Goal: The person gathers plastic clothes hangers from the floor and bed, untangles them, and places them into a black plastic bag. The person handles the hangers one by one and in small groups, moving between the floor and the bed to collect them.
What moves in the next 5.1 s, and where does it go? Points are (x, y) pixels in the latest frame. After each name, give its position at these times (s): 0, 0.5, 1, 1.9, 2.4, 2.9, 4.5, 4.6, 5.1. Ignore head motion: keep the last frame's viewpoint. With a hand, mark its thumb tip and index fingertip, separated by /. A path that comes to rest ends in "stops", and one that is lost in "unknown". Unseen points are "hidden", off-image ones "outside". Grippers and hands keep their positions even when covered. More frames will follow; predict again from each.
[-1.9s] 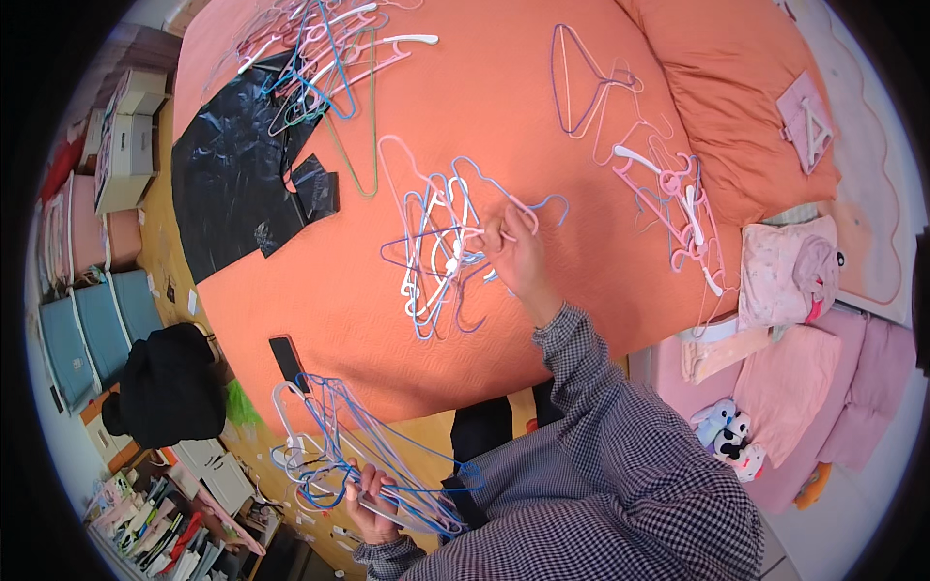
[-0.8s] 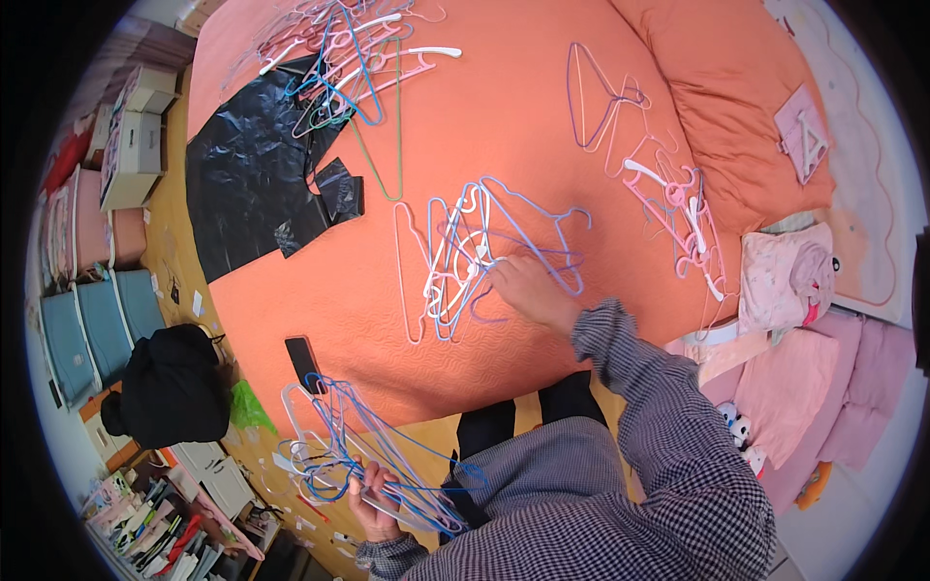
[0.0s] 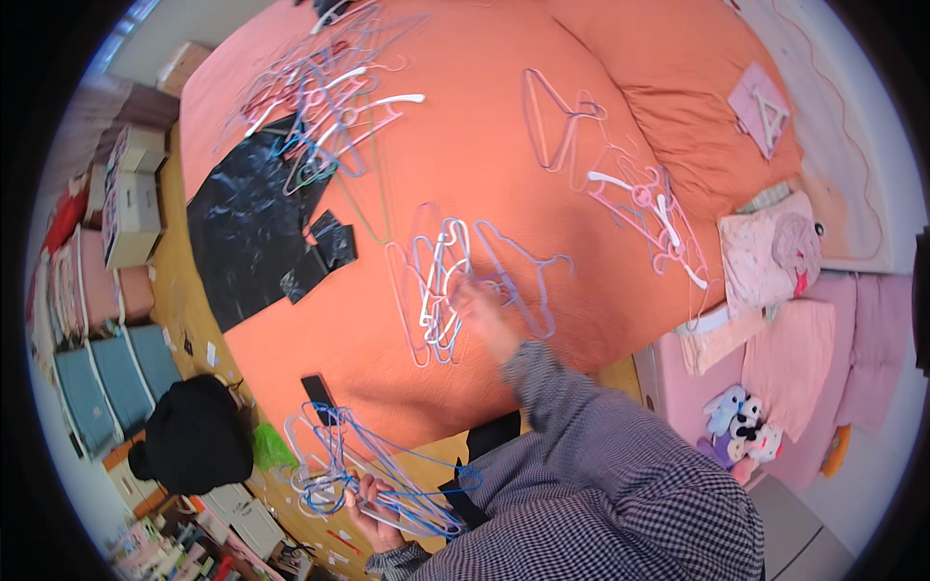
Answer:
bundle of assorted hangers: (363, 476) (352, 443) (343, 449) (301, 451) (327, 383) (343, 413) (348, 400) (345, 397) (358, 399)
small purple hanger: (443, 276) (423, 302) (423, 302) (469, 255) (440, 235) stops
light blue notched hanger: (520, 273) (520, 273) (475, 296) (463, 258) (458, 236) stops
bunch of white, blue and pink hangers: (440, 290) (440, 290) (440, 290) (510, 206) (519, 202) stops
green wire hanger: (366, 182) (366, 182) (366, 182) (366, 182) (366, 182) (362, 231) (320, 373) (315, 373) hidden
bright blue hanger: (334, 128) (334, 128) (334, 128) (334, 128) (334, 128) (334, 128) (375, 238) (378, 253) (333, 354)
left hand: (346, 492)/(350, 476) (343, 473)/(345, 453) (332, 475)/(334, 455) (310, 476)/(310, 455) (329, 416)/(335, 393) (346, 436)/(352, 420) (366, 426)/(381, 407) (369, 415)/(383, 400) (392, 431)/(398, 437)
right hand: (462, 277)/(458, 278) (533, 281)/(543, 279) (472, 304)/(475, 310) (500, 245)/(531, 230) (399, 218)/(405, 201) (424, 272)/(424, 272) (455, 296)/(462, 297) (458, 322)/(464, 322) (371, 224)/(377, 231)

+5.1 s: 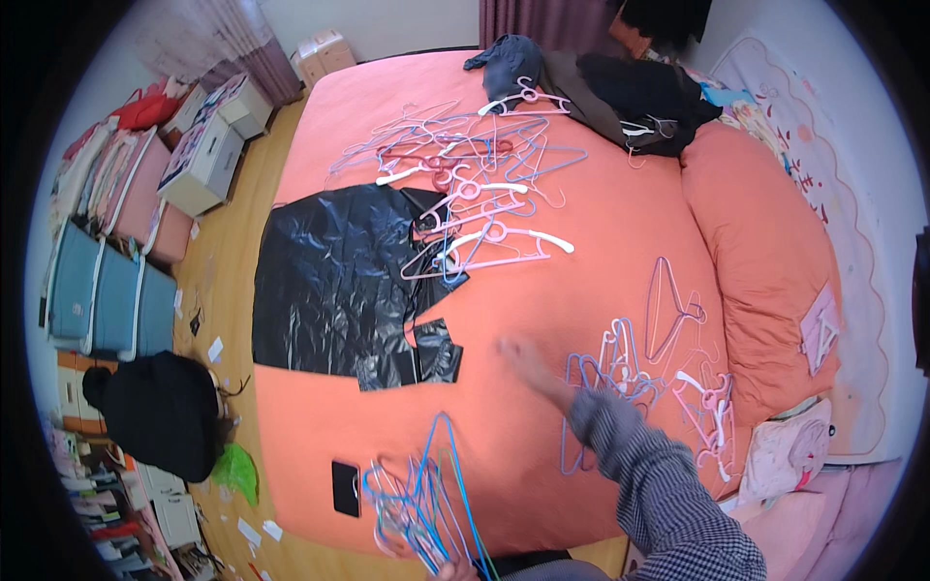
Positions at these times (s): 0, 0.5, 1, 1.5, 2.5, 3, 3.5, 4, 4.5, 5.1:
bundle of assorted hangers: (418, 516) (416, 494) (440, 513) outside (177, 549) (108, 404) (96, 268) (169, 155) (250, 91) (318, 52)
bright blue hanger: (433, 479) (434, 455) (457, 481) hidden hidden hidden hidden hidden hidden hidden
pale blue hanger: (487, 232) (500, 260) (545, 434) outside hidden hidden hidden hidden hidden hidden
small periwinkle hanger: hidden hidden hidden hidden hidden hidden hidden (333, 130) (363, 154) (351, 132)
left hand: (448, 557)/(449, 563) (439, 563)/(444, 570) (474, 552)/(483, 543) outside outside (110, 434)/(126, 435) (93, 282)/(94, 291) (160, 165)/(173, 162) (236, 97)/(241, 100) (304, 61)/(307, 62)
right hand: (495, 353)/(494, 360) (491, 274)/(493, 285) (551, 526)/(546, 526) outside (185, 569)/(191, 557) (106, 429)/(110, 423) (92, 325)/(105, 294) (272, 197)/(275, 196) (360, 187)/(356, 192) (320, 161)/(322, 163)

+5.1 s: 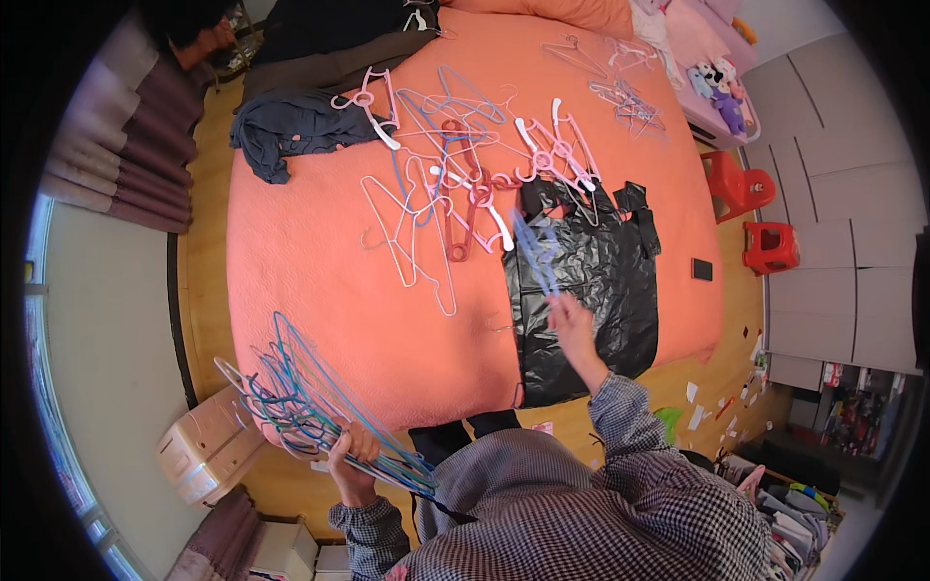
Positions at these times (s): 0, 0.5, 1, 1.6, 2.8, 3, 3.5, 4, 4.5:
bundle of assorted hangers: (317, 414) (297, 384) (284, 394) (294, 385) (324, 342) (328, 337) (320, 357) (312, 360) (300, 370)
small periwinkle hanger: (538, 259) (430, 374) stops
small pale pink hanger: (429, 244) (429, 244) (395, 247) (434, 346) stops
pale pink wire hanger: (389, 229) (389, 229) (389, 229) (416, 211) (326, 296) (326, 285) (347, 301) (340, 317) (319, 324)
small pink hanger: hidden (451, 147) (451, 147) (451, 147) (451, 147) (451, 146) (452, 144) (462, 286) (473, 282)
left hand: (343, 434)/(345, 426) (322, 406)/(323, 393) (310, 418)/(312, 408) (321, 404)/(324, 407) (355, 361)/(361, 349) (354, 359)/(359, 348) (343, 373)/(346, 370) (321, 369)/(327, 368) (295, 377)/(299, 375)
right hand: (548, 309)/(544, 309) (454, 348)/(461, 348) (411, 252)/(412, 253) (409, 254)/(413, 251) (359, 343)/(361, 342) (353, 338)/(352, 338) (435, 173)/(437, 152) (472, 291)/(466, 282) (470, 300)/(468, 290)

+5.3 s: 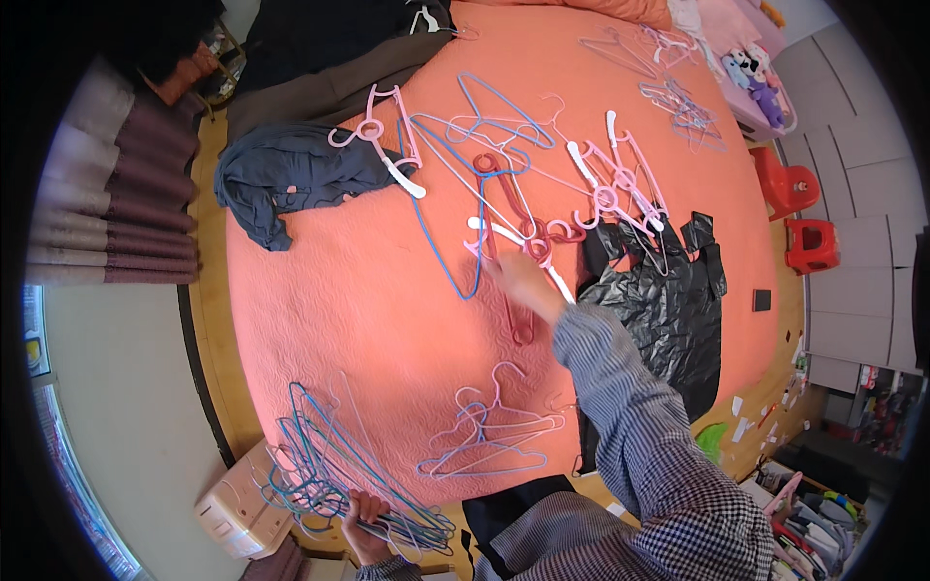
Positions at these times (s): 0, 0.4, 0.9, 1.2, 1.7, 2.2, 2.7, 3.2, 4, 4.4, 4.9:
bundle of assorted hangers: (337, 476) (348, 474) (416, 461) (416, 465) (403, 472) (384, 495) (436, 513) (400, 511) (397, 438) (378, 413) (387, 423)
large blue hanger: (448, 206) (468, 226) (484, 433) (442, 434) (442, 446) (413, 488) hidden hidden hidden hidden hidden
white plastic hanger: (480, 171) (480, 171) (556, 427) (513, 436) (513, 471) (586, 422) (554, 568) hidden hidden hidden hidden
dark red hanger: (511, 244) (511, 244) (511, 244) (511, 244) (511, 244) (511, 244) (511, 244) (509, 259) (405, 435) (381, 405) (413, 411)
pink wire hanger: (520, 145) (520, 145) (520, 145) (520, 145) (520, 145) (520, 145) (520, 145) (520, 145) (520, 145) (520, 145) (542, 211)
pink and white ring hanger: (610, 196) (610, 196) (610, 196) (610, 196) (610, 196) (610, 196) (610, 196) (610, 196) (610, 196) (616, 198) (606, 327)
left hand: (350, 498)/(354, 496) (359, 488)/(363, 486) (443, 487)/(457, 471) (449, 492)/(458, 486) (439, 496)/(443, 494) (432, 565)/(427, 551) outside/(460, 565) (397, 551)/(409, 530) (394, 469)/(399, 454) (387, 459)/(395, 456) (393, 477)/(402, 462)
right hand: (482, 274)/(498, 282) (492, 255)/(494, 257) (492, 511)/(489, 495) (473, 506)/(471, 491) (536, 439)/(528, 431) (582, 399)/(591, 405) (462, 558)/(489, 532) (506, 316)/(521, 312) (452, 450)/(443, 440) (571, 164)/(578, 156) (594, 271)/(597, 274)

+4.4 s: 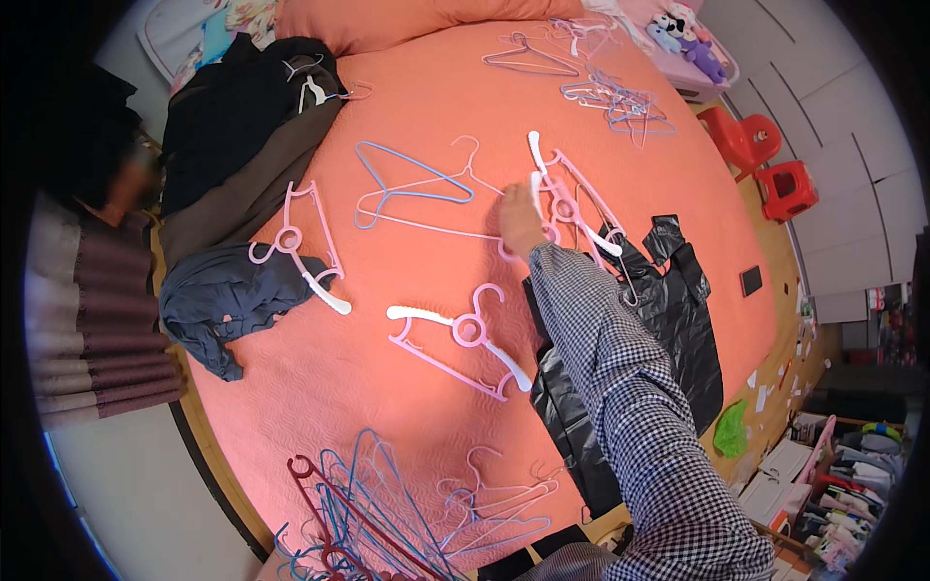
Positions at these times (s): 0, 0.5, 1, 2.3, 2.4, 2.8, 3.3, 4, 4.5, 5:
bundle of assorted hangers: (363, 523) (371, 534) (373, 578) outside outside outside outside outside outside outside
small pale pink hanger: (487, 508) (487, 508) (487, 508) (487, 508) (487, 508) (487, 508) (487, 508) (511, 538) (484, 519) (478, 525)
small pink hanger: (487, 494) (487, 494) (487, 494) (484, 490) (489, 487) (465, 501) (464, 532) (510, 550) (484, 519) (480, 524)
dark red hanger: (349, 535) (375, 536) outside outside outside outside outside outside outside outside
pink wire hanger: (443, 203) (468, 291) (406, 552) hidden hidden hidden hidden hidden hidden hidden
pink and white ring hanger: (559, 232) (577, 386) (556, 433) stops
left hand: (381, 563)/(389, 557) (388, 579)/(396, 563) outside/(385, 568) outside outside outside outside outside outside outside
right hand: (500, 209)/(506, 197) (544, 338)/(548, 340) outside/(465, 569) (490, 469)/(494, 461) (496, 466)/(496, 462) (482, 492)/(481, 484) (477, 541)/(490, 532) (511, 540)/(517, 541) (461, 498)/(460, 504) (478, 511)/(482, 503)

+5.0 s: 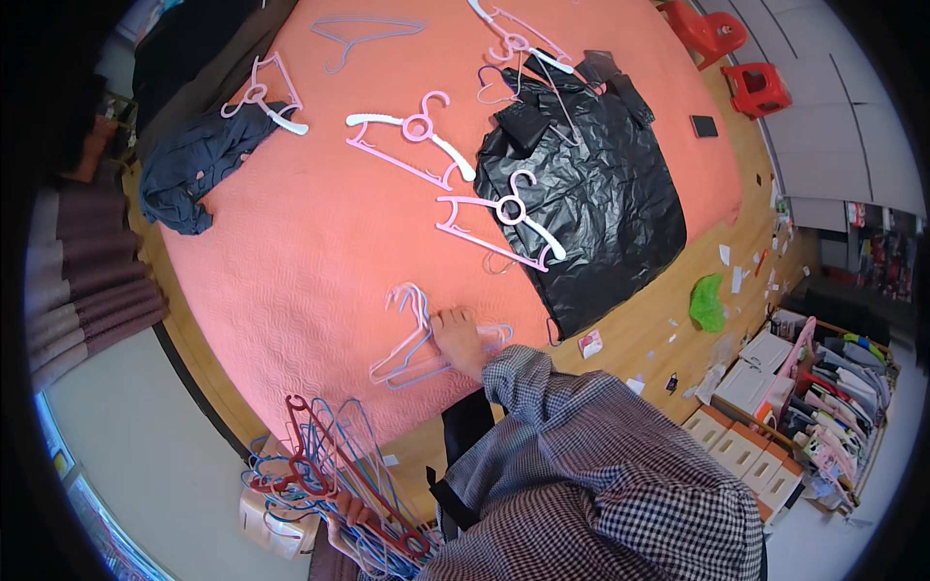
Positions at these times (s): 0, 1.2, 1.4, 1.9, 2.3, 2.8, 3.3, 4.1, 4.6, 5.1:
bundle of assorted hangers: (334, 487) (325, 461) (322, 466) (317, 445) (314, 437) (323, 430) (330, 432) (317, 426) (319, 395) (315, 394)
small periwinkle hanger: (439, 356) (471, 223) (457, 236) (377, 172) stops
small pale pink hanger: (436, 346) (474, 217) (462, 232) (383, 166) stops
small pink hanger: (436, 341) (474, 213) (461, 227) (384, 161) stops
dark red hanger: (334, 476) (319, 443) (318, 453) (317, 433) (315, 427) (327, 416) (332, 412) (323, 413) (326, 388) (326, 389)
pink and white ring hanger: (504, 222) (503, 220) (495, 236) (405, 155) (399, 141) stops
thin light pink hanger: (541, 99) (541, 99) (541, 99) (541, 99) (541, 99) (582, 118) (395, 175) (377, 170) (377, 183) (377, 183)
dark purple hanger: (488, 78) (488, 78) (488, 78) (488, 78) (488, 78) (488, 78) (488, 78) (488, 78) (488, 78) (503, 92)
black plastic bag: (584, 196) (584, 196) (584, 196) (584, 196) (584, 196) (584, 196) (584, 196) (584, 196) (570, 181) (596, 152)
left hand: (324, 513)/(331, 505) (301, 472)/(316, 470) (303, 478)/(316, 475) (305, 446)/(313, 440) (304, 433)/(312, 427) (312, 435)/(320, 428) (317, 435)/(332, 430) (310, 435)/(320, 429) (313, 404)/(330, 399) (321, 391)/(335, 384)
right hand: (436, 333)/(438, 322) (468, 202)/(468, 201) (455, 223)/(457, 219) (373, 131)/(371, 132) (518, 126)/(523, 124) (607, 143)/(608, 146) (427, 155)/(418, 168) (355, 152)/(351, 161) (558, 208)/(557, 206) (494, 95)/(490, 103)

